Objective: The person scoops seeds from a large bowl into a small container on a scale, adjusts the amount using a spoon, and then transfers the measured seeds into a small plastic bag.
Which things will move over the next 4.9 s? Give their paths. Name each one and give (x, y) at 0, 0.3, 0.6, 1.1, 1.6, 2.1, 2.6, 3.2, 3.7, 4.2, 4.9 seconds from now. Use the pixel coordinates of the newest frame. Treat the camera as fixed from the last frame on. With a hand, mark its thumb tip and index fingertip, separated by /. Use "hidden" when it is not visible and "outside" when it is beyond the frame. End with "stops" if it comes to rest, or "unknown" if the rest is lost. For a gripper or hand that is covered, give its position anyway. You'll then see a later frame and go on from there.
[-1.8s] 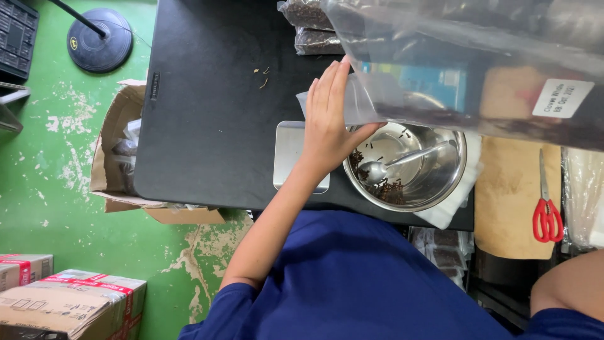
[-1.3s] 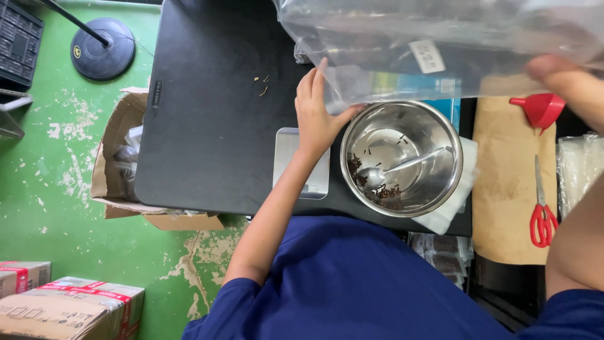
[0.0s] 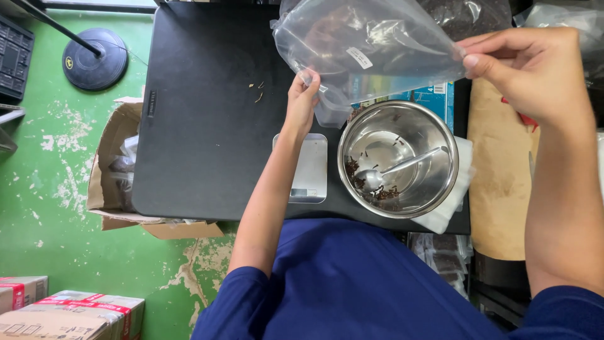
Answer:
large clear labelled plastic bag: (366, 47) (378, 42) (417, 33) (384, 35) (198, 50) (240, 57) (245, 55) stops
small translucent stand-up pouch: (332, 109) (332, 109) (332, 109) (332, 109) (332, 109) (332, 109) (332, 109) (332, 109) (332, 109) (332, 109) (367, 91)
stainless steel bowl: (398, 160) (398, 160) (398, 160) (398, 160) (398, 160) (398, 160) (406, 157) (418, 158) (413, 155) (398, 162) (401, 163)
metal spoon: (395, 168) (395, 168) (395, 168) (395, 168) (395, 168) (395, 168) (396, 171) (462, 157) (406, 205) (413, 177) (458, 156)
left hand: (318, 76)/(315, 79) (321, 74)/(320, 80) (338, 51)/(337, 54) outside/(309, 7) (183, 88)/(177, 94) (241, 89)/(232, 102) (354, 141)/(349, 147) (402, 128)/(381, 136) (393, 115)/(380, 132) (346, 137)/(343, 149) (376, 111)/(352, 66)
right hand: (466, 57)/(466, 61) (487, 38)/(490, 37) (532, 48)/(532, 47) (457, 118)/(450, 111) (467, 170)/(465, 167) (425, 183)/(424, 178) (417, 171)/(418, 166) (473, 169)/(466, 160) (419, 215)/(413, 210) (431, 196)/(429, 188) (482, 180)/(475, 173)

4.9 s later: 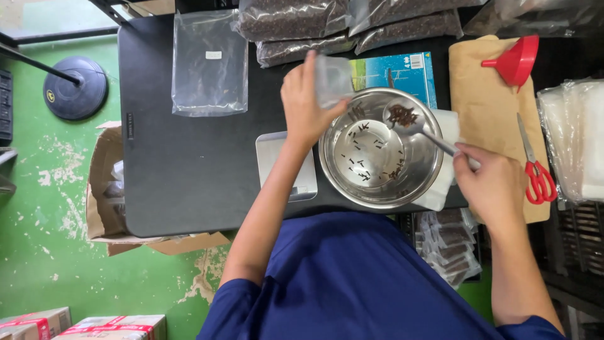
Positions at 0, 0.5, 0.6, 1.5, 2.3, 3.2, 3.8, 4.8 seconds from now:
small translucent stand-up pouch: (332, 81) (397, 110) (394, 106) (291, 93) (291, 93) (291, 93) (303, 81) (285, 81)
stainless steel bowl: (380, 148) (380, 148) (380, 148) (380, 148) (384, 130) (377, 127) stops
metal spoon: (429, 136) (439, 117) (447, 110) (423, 144) (417, 122) (390, 143) (417, 108) (424, 132)
left hand: (347, 99)/(313, 57) (410, 136)/(376, 87) (410, 132)/(372, 83) (323, 124)/(323, 134) (381, 109)/(378, 105) (319, 127)/(319, 129) (323, 91)/(279, 58) (305, 88)/(261, 63)
right hand: (463, 154)/(456, 147) (474, 156)/(470, 144) (482, 155)/(477, 142) (430, 173)/(431, 170) (437, 145)/(432, 134) (416, 161)/(412, 149) (445, 130)/(442, 119) (438, 162)/(434, 157)

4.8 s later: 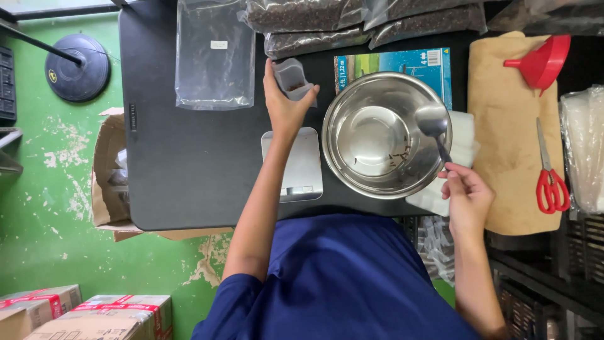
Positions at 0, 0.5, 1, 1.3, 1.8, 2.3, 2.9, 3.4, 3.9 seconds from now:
small translucent stand-up pouch: (293, 80) (294, 88) (294, 88) (294, 88) (294, 88) (294, 88) (308, 84) (299, 75) (292, 86)
stainless steel bowl: (386, 136) (391, 134) (401, 132) (405, 136) (396, 133) (372, 138) (367, 144) (367, 144) (371, 140)
metal spoon: (439, 142) (457, 145) (439, 126) (435, 139) (395, 136) (416, 116) (394, 92) (417, 92) (433, 149)
left hand: (315, 88)/(268, 60) (335, 136)/(336, 134) (390, 121)/(387, 108) (409, 123)/(408, 111) (362, 117)/(362, 107) (315, 124)/(305, 116) (323, 97)/(287, 65) (324, 91)/(274, 57) (322, 125)/(318, 137)
right hand: (452, 172)/(447, 166) (471, 162)/(468, 154) (464, 131)/(456, 129) (445, 131)/(438, 134) (424, 132)/(412, 131) (462, 115)/(450, 116) (444, 101)/(430, 96) (451, 134)/(451, 117) (460, 154)/(453, 153)

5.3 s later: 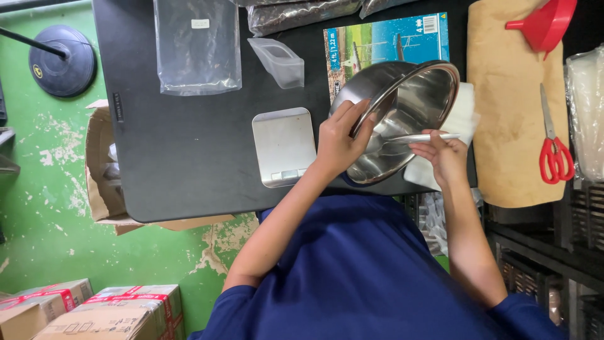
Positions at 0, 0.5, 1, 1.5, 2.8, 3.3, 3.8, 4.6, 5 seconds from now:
small translucent stand-up pouch: (278, 63) (278, 63) (279, 57) (296, 56) (202, 108) stops
stainless steel bowl: (396, 121) (383, 109) (366, 114) (366, 114) (383, 110) stops
metal spoon: (415, 140) (426, 124) (402, 84) (339, 74) (428, 120) (425, 111) (424, 113) (449, 110) hidden
plastic bag full of cloves: outside outside outside outside outside outside outside outside (433, 79)
left hand: (371, 116)/(372, 104) (326, 94)/(324, 87) (311, 65)/(241, 46) (324, 72)/(265, 33) (333, 86)/(309, 60) outside outside unknown
right hand: (435, 131)/(424, 131) (463, 124)/(454, 119) (448, 89)/(437, 87) (368, 113)/(362, 98) (450, 125)/(450, 119) (451, 122)/(450, 113) (447, 126)/(453, 115) (452, 112)/(453, 107) (473, 84)/(466, 84)

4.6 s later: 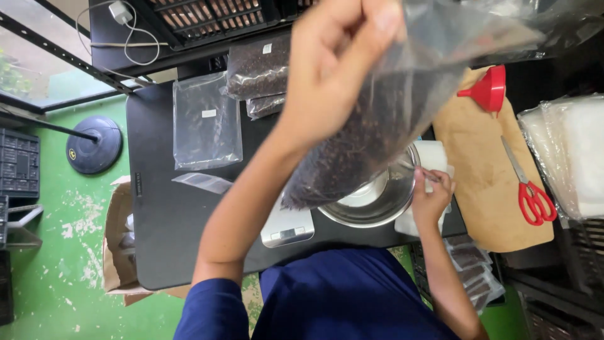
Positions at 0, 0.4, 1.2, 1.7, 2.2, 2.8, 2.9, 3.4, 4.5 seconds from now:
metal spoon: (415, 171) hidden hidden (387, 201) (387, 201) hidden hidden hidden hidden
plastic bag full of cloves: (382, 118) (368, 160) (367, 182) (369, 184) (355, 183) (346, 189) (345, 189) (339, 188) (335, 185)
red-handled scissors: (526, 184) (526, 184) (526, 184) (526, 183) (533, 185) (488, 205) (481, 201) (473, 192) (433, 190)
left hand: (388, 19)/(393, 40) (312, 133)/(321, 145) (340, 174)/(343, 172) (364, 190)/(362, 156) (406, 157)/(401, 161) (397, 169)/(395, 175) (399, 172)/(395, 177) (395, 170)/(401, 182) (407, 172)/(414, 182)
right hand: (419, 172)/(420, 167) (432, 147)/(426, 148) (437, 165)/(436, 171) (529, 208)/(535, 203) (532, 211)/(552, 200) (493, 247)/(511, 206) (487, 240)/(503, 202) (481, 226)/(495, 191) (428, 207)/(449, 181)

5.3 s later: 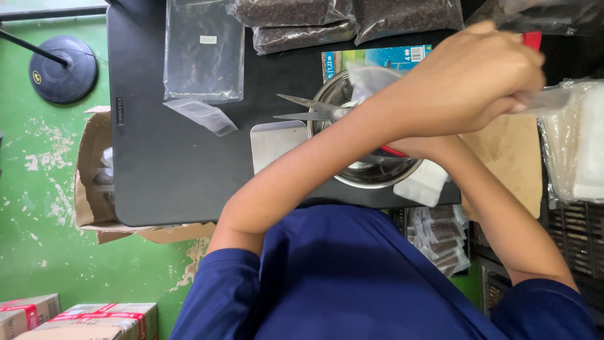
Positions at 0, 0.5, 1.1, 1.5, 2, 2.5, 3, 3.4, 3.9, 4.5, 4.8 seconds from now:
plastic bag full of cloves: (370, 118) (370, 118) (370, 118) (367, 115) (393, 120) (392, 128) (360, 139) (356, 139) (377, 135) (413, 126) (408, 124)
red-handled scissors: (347, 117) (377, 110) (375, 112) (431, 112) (507, 175) stops
clear plastic strip: (543, 101) (238, 6) (221, 65) stops
left hand: (518, 108)/(501, 99) outside/(157, 0) (165, 19)/outside (312, 85)/(347, 87) (322, 102)/(350, 109) (321, 108)/(350, 111) (323, 108)/(353, 112) (323, 109)/(351, 114) (323, 108)/(352, 113) (337, 103)/(359, 111) (332, 103)/(354, 110)
right hand: (376, 148)/(394, 121) (384, 139)/(398, 114) (378, 139)/(386, 113) (418, 130)/(443, 104) (501, 188)/(513, 193) (430, 147)/(457, 115) (380, 156)/(389, 153) (388, 148)/(395, 155) (523, 167)/(526, 170) (424, 276)/(431, 282) (437, 274)/(437, 276)

